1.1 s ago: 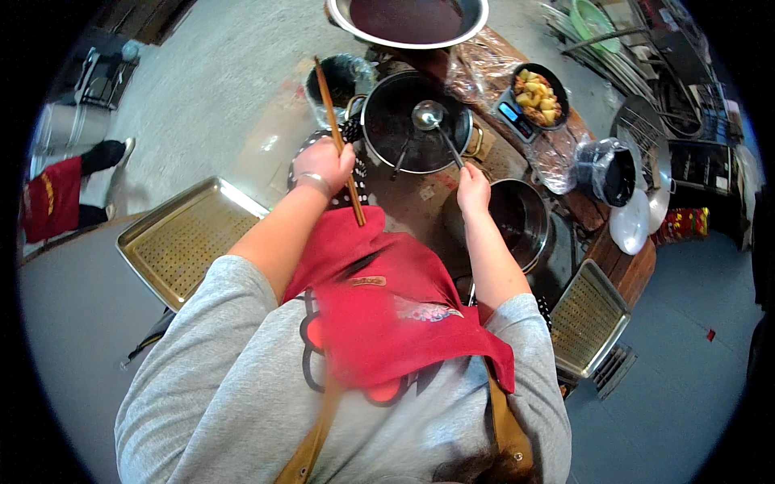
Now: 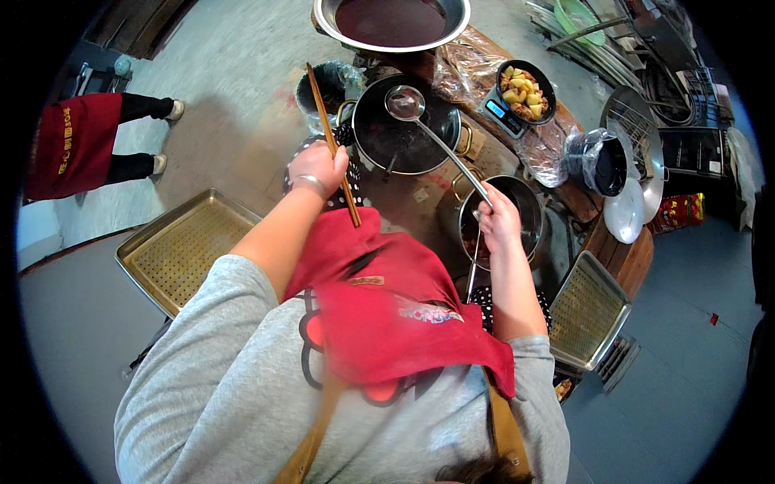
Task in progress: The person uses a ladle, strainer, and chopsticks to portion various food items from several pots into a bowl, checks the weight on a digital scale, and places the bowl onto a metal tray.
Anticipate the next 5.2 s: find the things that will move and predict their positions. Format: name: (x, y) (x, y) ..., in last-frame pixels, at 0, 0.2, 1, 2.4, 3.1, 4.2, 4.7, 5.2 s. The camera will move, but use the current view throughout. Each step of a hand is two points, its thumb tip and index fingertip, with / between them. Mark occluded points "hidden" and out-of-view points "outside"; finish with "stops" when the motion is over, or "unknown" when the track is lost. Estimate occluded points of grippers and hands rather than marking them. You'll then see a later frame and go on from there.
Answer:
long-handled steel ladle: (443, 145) (474, 144) (569, 136) (565, 132) (563, 132) (560, 132) (565, 134) (568, 132)
right hand: (491, 191)/(483, 184) (527, 202)/(517, 193) (584, 184)/(581, 176) (587, 180)/(580, 186) (587, 178)/(580, 185) (575, 177)/(573, 170) (574, 179)/(574, 172) (576, 190)/(576, 179)

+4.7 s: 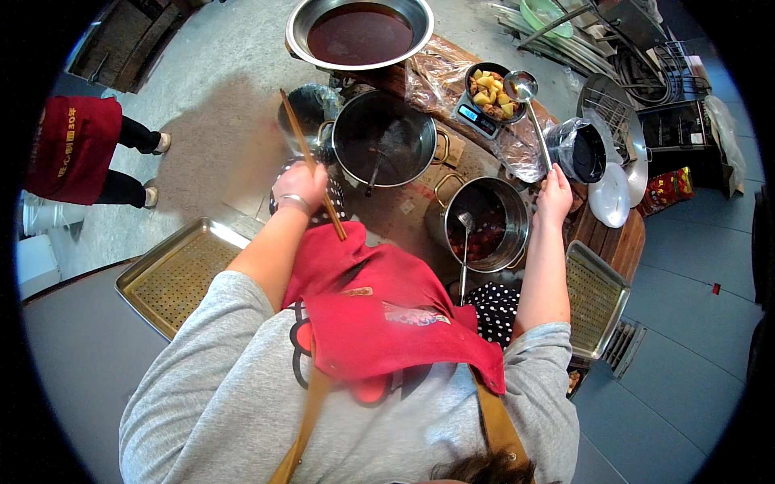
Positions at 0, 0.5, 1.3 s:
long-handled steel ladle: (538, 128) (539, 125) (424, 150)
right hand: (551, 170)/(551, 164) (554, 181)/(554, 170) (443, 184)/(444, 176)

